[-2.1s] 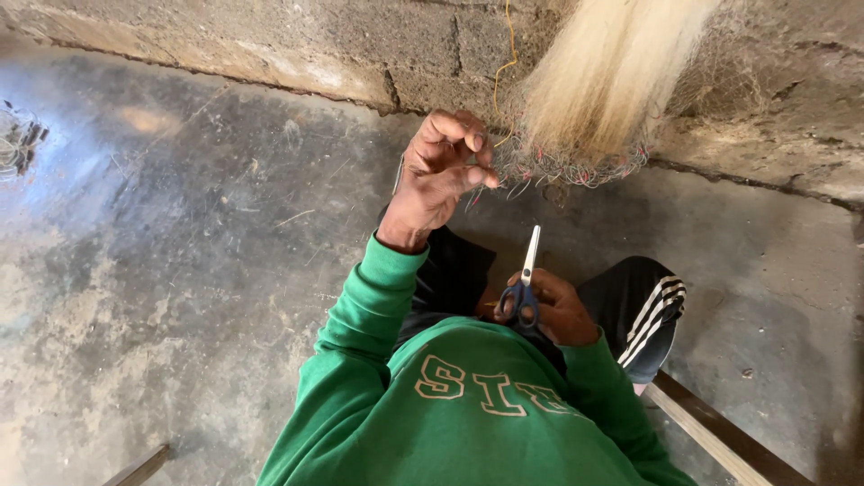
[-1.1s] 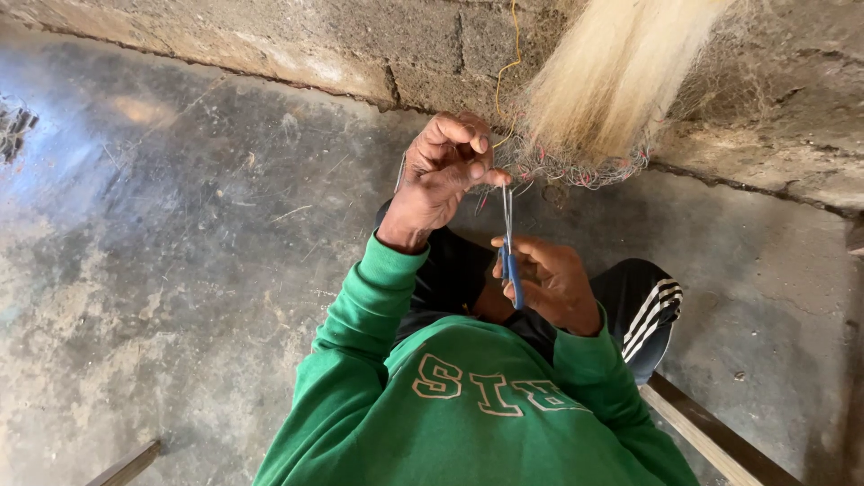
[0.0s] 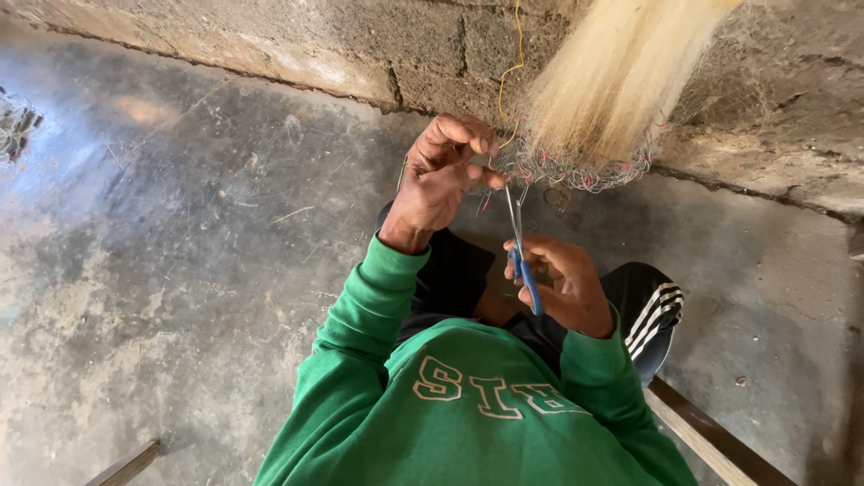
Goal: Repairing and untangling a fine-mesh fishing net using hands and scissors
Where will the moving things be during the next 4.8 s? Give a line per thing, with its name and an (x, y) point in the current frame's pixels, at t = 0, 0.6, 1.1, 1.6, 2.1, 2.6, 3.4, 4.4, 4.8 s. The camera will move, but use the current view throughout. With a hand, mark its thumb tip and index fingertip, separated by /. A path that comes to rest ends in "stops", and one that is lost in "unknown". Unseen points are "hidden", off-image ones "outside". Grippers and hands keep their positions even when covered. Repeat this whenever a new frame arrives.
blue-handled scissors: (521, 251) (530, 247) (554, 232) (551, 237) (551, 236) (550, 239) (567, 247) (564, 253) (559, 254)
left hand: (479, 170)/(468, 142) (481, 158)/(463, 133) (481, 160)/(455, 138) (491, 155)/(461, 137) (491, 157)/(467, 133) (496, 157)/(475, 133) (511, 180)/(500, 149) (511, 171)/(492, 148) (507, 174)/(488, 153)
right hand: (515, 295)/(510, 245) (534, 292)/(514, 246) (578, 280)/(527, 244) (573, 279)/(528, 248) (570, 278)/(529, 246) (567, 280)/(527, 246) (585, 289)/(542, 256) (582, 295)/(540, 262) (576, 296)/(537, 265)

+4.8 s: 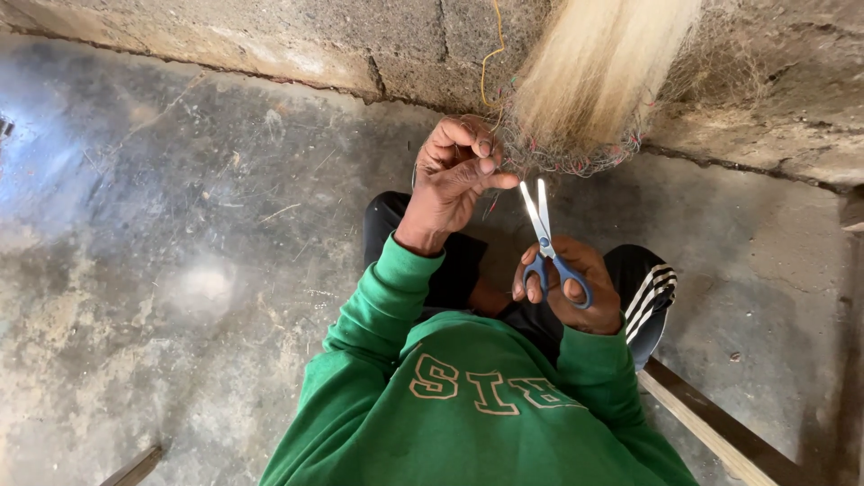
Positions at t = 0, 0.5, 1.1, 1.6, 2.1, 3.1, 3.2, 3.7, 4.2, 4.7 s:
blue-handled scissors: (545, 244) (514, 237) (504, 218) (503, 225) (501, 240) (511, 250) (512, 249) (512, 239) (504, 230) (507, 224)
right hand: (564, 288)/(524, 256) (510, 280)/(512, 240) (497, 253)/(512, 215) (497, 260)/(510, 222) (497, 277)/(507, 229) (510, 292)/(509, 249) (511, 293)/(510, 249) (511, 280)/(514, 237) (501, 265)/(514, 227) (507, 258)/(515, 222)

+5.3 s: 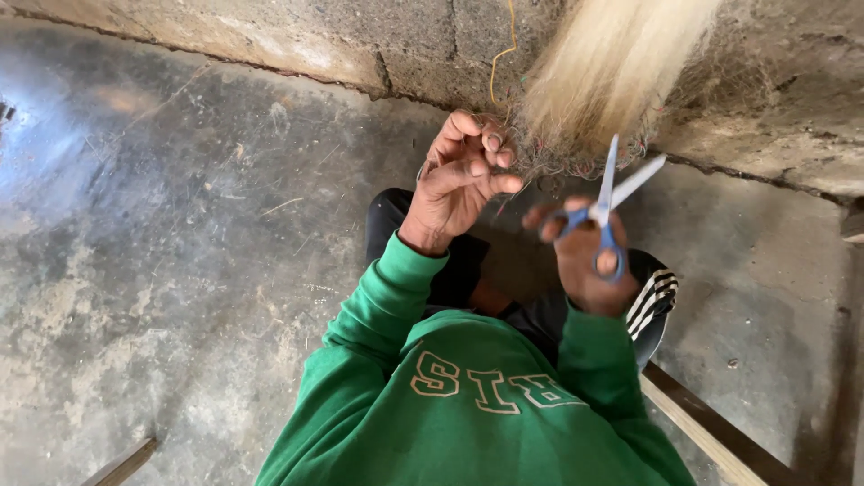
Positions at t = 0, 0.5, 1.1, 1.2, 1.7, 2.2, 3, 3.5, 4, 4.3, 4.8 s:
blue-handled scissors: (602, 212) (650, 170) (634, 220) (633, 219) (614, 218) (618, 227) (631, 225) (624, 221) (605, 230) (522, 275) (489, 255)
cream fine-mesh fishing net: (605, 85) (603, 89) (599, 96) (597, 97) (600, 99) (599, 103) (593, 105) (590, 98) (591, 94) (588, 80) (597, 80)
left hand: (484, 171)/(479, 132) (471, 165)/(480, 135) (450, 171)/(470, 141) (445, 172)/(467, 140) (439, 177)/(470, 147) (435, 175)/(465, 150) (441, 173)/(467, 161) (438, 179)/(458, 176) (436, 182)/(455, 184) (434, 182)/(453, 180) (450, 189)/(465, 186)
right hand: (604, 265)/(582, 226) (666, 228)/(619, 170) (643, 286)/(600, 218) (642, 286)/(599, 218) (622, 277)/(580, 215) (624, 291)/(583, 229) (638, 288)/(597, 225) (636, 282)/(595, 222) (607, 290)/(576, 222) (517, 301)/(519, 269) (495, 269)/(496, 260)

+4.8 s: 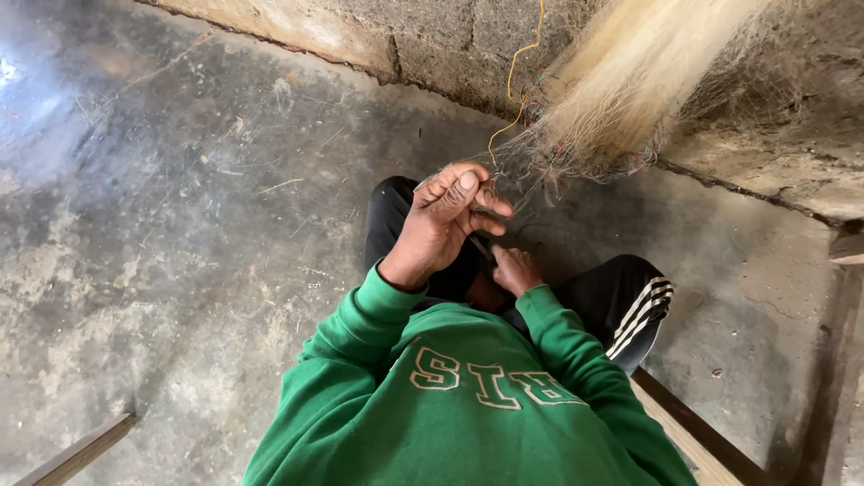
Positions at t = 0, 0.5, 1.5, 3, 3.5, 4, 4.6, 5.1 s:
cream fine-mesh fishing net: (630, 84) (619, 95) (616, 100) (612, 97) (613, 98) (612, 99) (616, 94) (619, 93)
left hand: (470, 182)/(485, 180) (474, 189)/(490, 187) (459, 181)/(474, 180) (478, 193)/(460, 176) (483, 184)/(458, 176) (486, 183)/(462, 176) (493, 207)/(473, 178) (484, 198)/(472, 176)
right hand: (495, 266)/(496, 257) (538, 212)/(535, 214) (504, 193)/(503, 189) (497, 202)/(495, 185) (502, 188)/(499, 196) (484, 207)/(487, 196) (511, 185)/(509, 194) (516, 184)/(514, 191)

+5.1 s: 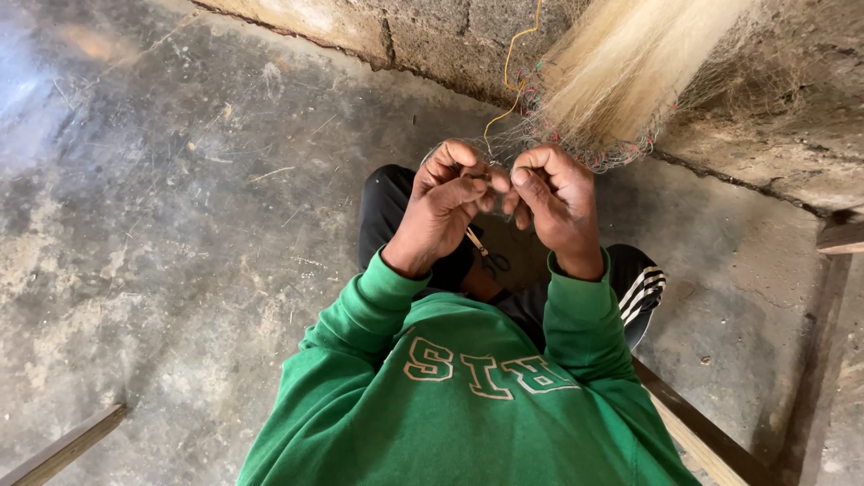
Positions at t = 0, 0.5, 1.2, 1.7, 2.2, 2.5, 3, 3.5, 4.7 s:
left hand: (485, 186)/(473, 163) (482, 179)/(462, 161) (496, 185)/(467, 184) (499, 192)/(474, 196) (497, 192)/(478, 194) (491, 187)/(477, 193) (481, 178)/(471, 177) (471, 177)/(465, 160) (492, 183)/(469, 171)
right hand: (519, 171)/(515, 179) (521, 166)/(517, 173) (513, 171)/(511, 177) (500, 177)/(500, 170) (503, 178)/(499, 168) (516, 166)/(511, 174) (517, 161)/(515, 176) (492, 191)/(500, 159) (513, 175)/(516, 179)

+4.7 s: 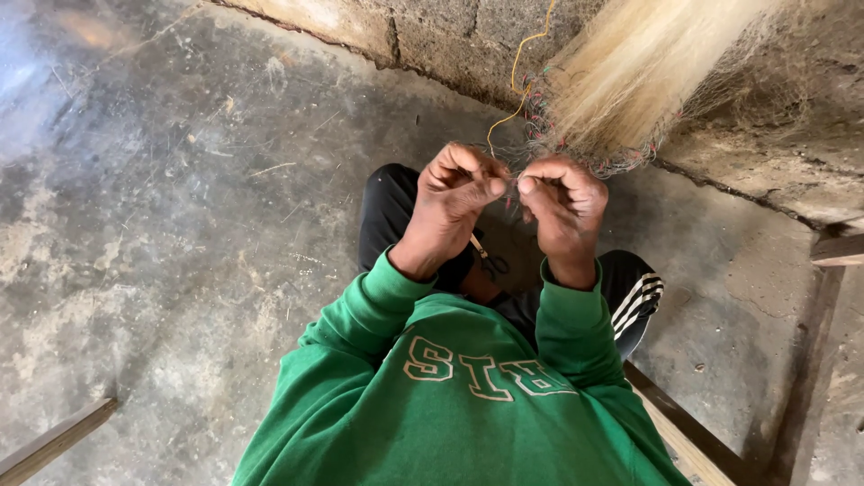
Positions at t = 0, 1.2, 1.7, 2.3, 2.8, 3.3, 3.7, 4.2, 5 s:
left hand: (502, 185)/(480, 172) (507, 209)/(493, 174) (506, 197)/(486, 169) (509, 199)/(481, 174) (498, 183)/(470, 172) (485, 172)/(464, 163) (465, 164)/(455, 156) (461, 164)/(450, 159) (484, 186)/(468, 182)
right hand: (523, 177)/(526, 181) (527, 195)/(524, 201) (530, 186)/(526, 195) (529, 180)/(526, 188) (575, 192)/(565, 188) (489, 273)/(491, 267) (492, 266)/(495, 262) (492, 268)/(492, 255) (526, 222)/(538, 191)

